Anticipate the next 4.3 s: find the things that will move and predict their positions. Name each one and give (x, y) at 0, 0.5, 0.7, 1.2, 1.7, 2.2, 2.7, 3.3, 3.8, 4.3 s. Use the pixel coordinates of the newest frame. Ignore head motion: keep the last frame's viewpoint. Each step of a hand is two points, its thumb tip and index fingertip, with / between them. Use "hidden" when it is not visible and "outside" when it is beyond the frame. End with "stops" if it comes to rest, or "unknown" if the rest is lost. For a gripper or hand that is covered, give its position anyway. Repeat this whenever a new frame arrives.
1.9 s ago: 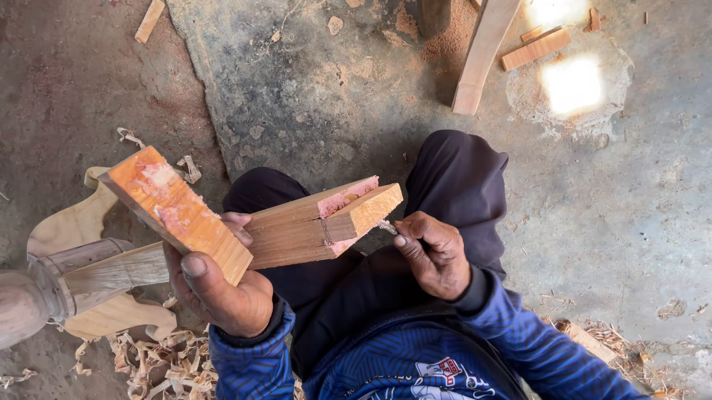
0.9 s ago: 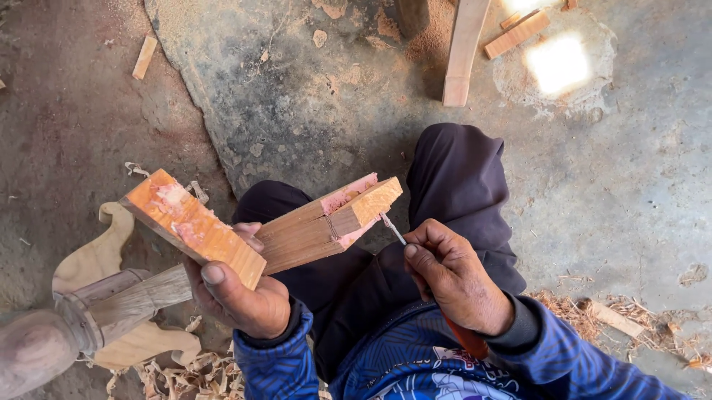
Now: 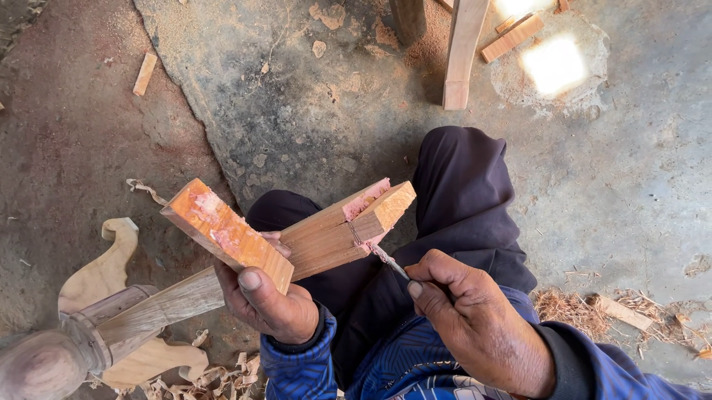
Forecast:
small wooden block smeared with pink putty: (227, 234) (223, 236) (225, 235) (223, 228) (214, 230) (215, 236) (214, 229) (212, 228) (219, 227) (210, 230)
narrow chisel with reddish-brown handle: (439, 306) (444, 247) (433, 233) (436, 228) (449, 228) (456, 211) (437, 203) (441, 220) (455, 262) (409, 284)
left hand: (247, 273)/(245, 232) (246, 277)/(236, 230) (246, 275)/(232, 228) (243, 266)/(231, 223) (235, 266)/(217, 223) (238, 273)/(217, 230) (238, 268)/(231, 229) (231, 266)/(240, 237) (235, 264)/(235, 227) (226, 268)/(227, 224)
right hand: (412, 287)/(410, 294) (429, 241)/(428, 241) (415, 230)/(413, 227) (419, 228)/(414, 227) (434, 229)/(428, 231) (437, 210)/(436, 209) (420, 207)/(417, 206) (420, 226)/(415, 225) (428, 236)/(428, 243) (410, 234)/(396, 240)

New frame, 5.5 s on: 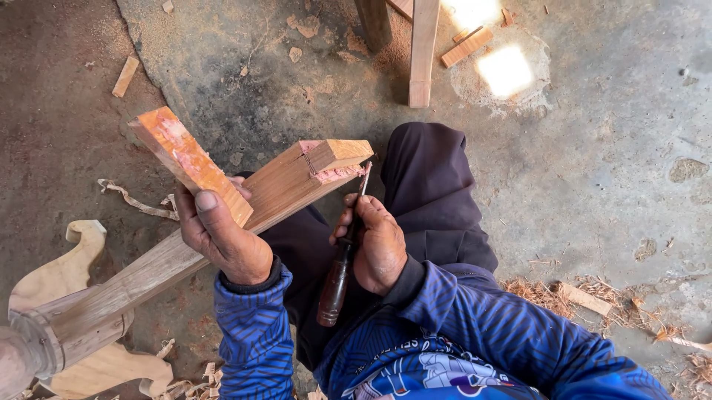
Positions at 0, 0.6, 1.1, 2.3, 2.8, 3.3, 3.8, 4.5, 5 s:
small wooden block smeared with pink putty: (191, 166) (191, 167) (196, 180) (207, 182) (211, 185) (220, 185) (224, 184) (255, 238) (276, 253)
narrow chisel with reddish-brown handle: (347, 244) (319, 254) (418, 234) (417, 260) (409, 266) (408, 273) (395, 286) (360, 248) (354, 239)
left hand: (201, 193)/(203, 163) (198, 197)/(205, 165) (203, 212)/(207, 177) (216, 212)/(214, 178) (222, 216)/(221, 184) (231, 217)/(232, 185) (233, 217)/(234, 183) (218, 276)/(265, 221) (224, 275)/(288, 221)
right hand: (363, 198)/(347, 201) (339, 216)/(321, 219) (396, 199)/(384, 198) (399, 211)/(383, 205) (386, 215)/(372, 209) (384, 222)/(371, 214) (375, 245)/(359, 230) (358, 251)/(340, 226) (346, 240)/(342, 231)

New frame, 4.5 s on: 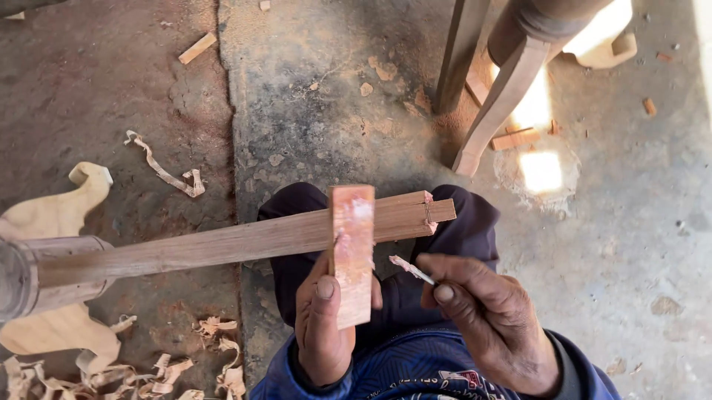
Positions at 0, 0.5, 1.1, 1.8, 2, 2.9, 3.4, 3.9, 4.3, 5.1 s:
small wooden block smeared with pink putty: (352, 254) (368, 274) (364, 267) (242, 259) (249, 243) (281, 212) (268, 216) (281, 205) stops
narrow chisel with reddish-brown handle: (445, 289) (426, 277) (446, 284) (507, 252) (481, 235) (511, 270) (455, 287) (456, 283) (455, 277) (473, 275)
left hand: (320, 285)/(355, 238) (326, 285)/(374, 244) (313, 271)/(370, 244) (309, 286)/(277, 244) (307, 271)/(282, 244) (336, 237)/(278, 208) (321, 241)/(274, 204) (326, 228)/(279, 192) (333, 225)/(285, 192) (327, 223)/(283, 192)
right hand: (443, 292)/(426, 263) (418, 275)/(414, 266) (433, 273)/(429, 277) (516, 240)/(509, 241) (483, 228)/(472, 230) (508, 268)/(493, 264) (461, 282)/(454, 276) (449, 276)/(444, 275) (445, 276)/(438, 272) (455, 273)/(449, 273)

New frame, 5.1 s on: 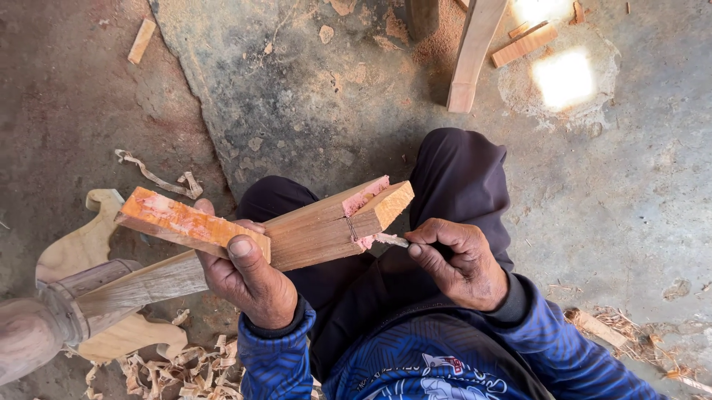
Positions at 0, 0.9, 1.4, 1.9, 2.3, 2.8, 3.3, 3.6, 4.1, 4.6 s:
narrow chisel with reddish-brown handle: (434, 249) (367, 306) (415, 256) (431, 256) (429, 248) (424, 247) (426, 244) (431, 243) (433, 238) (438, 233)
right hand: (412, 249)/(408, 249) (379, 292)/(370, 294) (406, 254)/(401, 255) (418, 261)/(412, 256) (416, 247)/(407, 247) (408, 251)/(406, 247) (407, 245)/(405, 244) (413, 240)/(410, 238) (416, 237)/(411, 234) (419, 231)/(415, 230)

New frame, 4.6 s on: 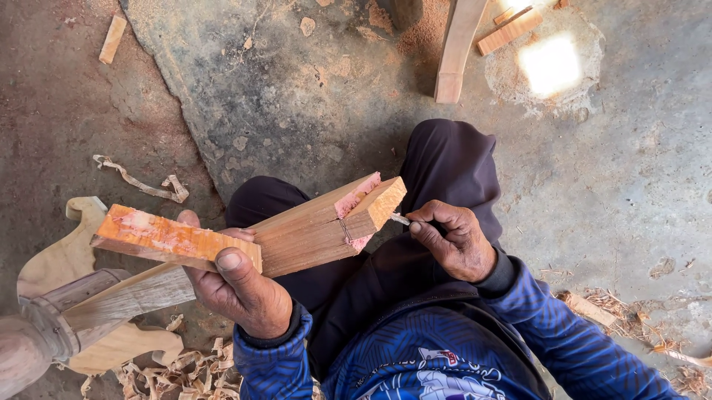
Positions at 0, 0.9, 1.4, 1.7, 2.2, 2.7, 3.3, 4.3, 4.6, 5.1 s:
narrow chisel with reddish-brown handle: (434, 228) (440, 254) (441, 273) (445, 269) (435, 284) (398, 309) (401, 294) (384, 273) (354, 276) (394, 290)
right hand: (414, 227)/(410, 225) (419, 250)/(414, 247) (423, 271)/(419, 267) (425, 233)/(424, 240) (420, 236)/(420, 243) (400, 242)/(399, 247) (423, 239)/(409, 242) (406, 218)/(381, 228) (385, 224)/(362, 231) (414, 240)/(384, 242)

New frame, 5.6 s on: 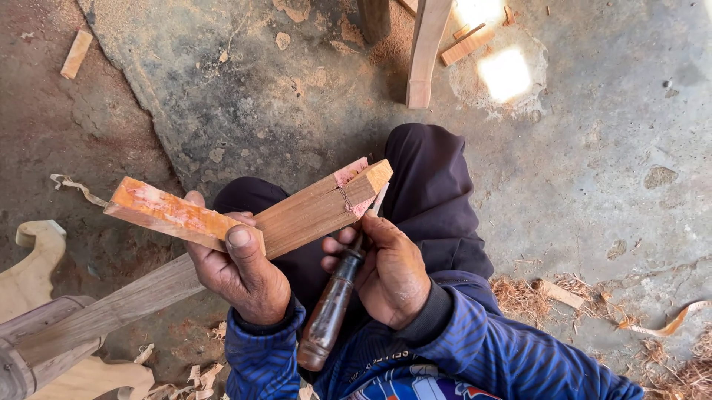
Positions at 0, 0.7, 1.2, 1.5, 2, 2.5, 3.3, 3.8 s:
small wooden block smeared with pink putty: (184, 217) (183, 223) (185, 221) (187, 221) (191, 222) (187, 222) (193, 233) (191, 221)
narrow chisel with reddish-brown handle: (346, 272) (421, 282) (426, 289) (424, 294) (418, 306) (461, 230) (386, 136) (375, 128)
left hand: (235, 231)/(192, 196) (237, 239)/(192, 202) (238, 236)/(193, 202) (239, 237)/(192, 201) (243, 236)/(197, 203) (242, 242)/(198, 208) (246, 238)/(191, 223) (247, 219)/(192, 213)
right hand: (374, 214)/(352, 220) (393, 229)/(393, 240) (392, 239)/(399, 255) (389, 247)/(396, 264) (385, 268)/(397, 288) (450, 213)/(433, 231) (394, 160)/(388, 155) (385, 161)/(381, 153)

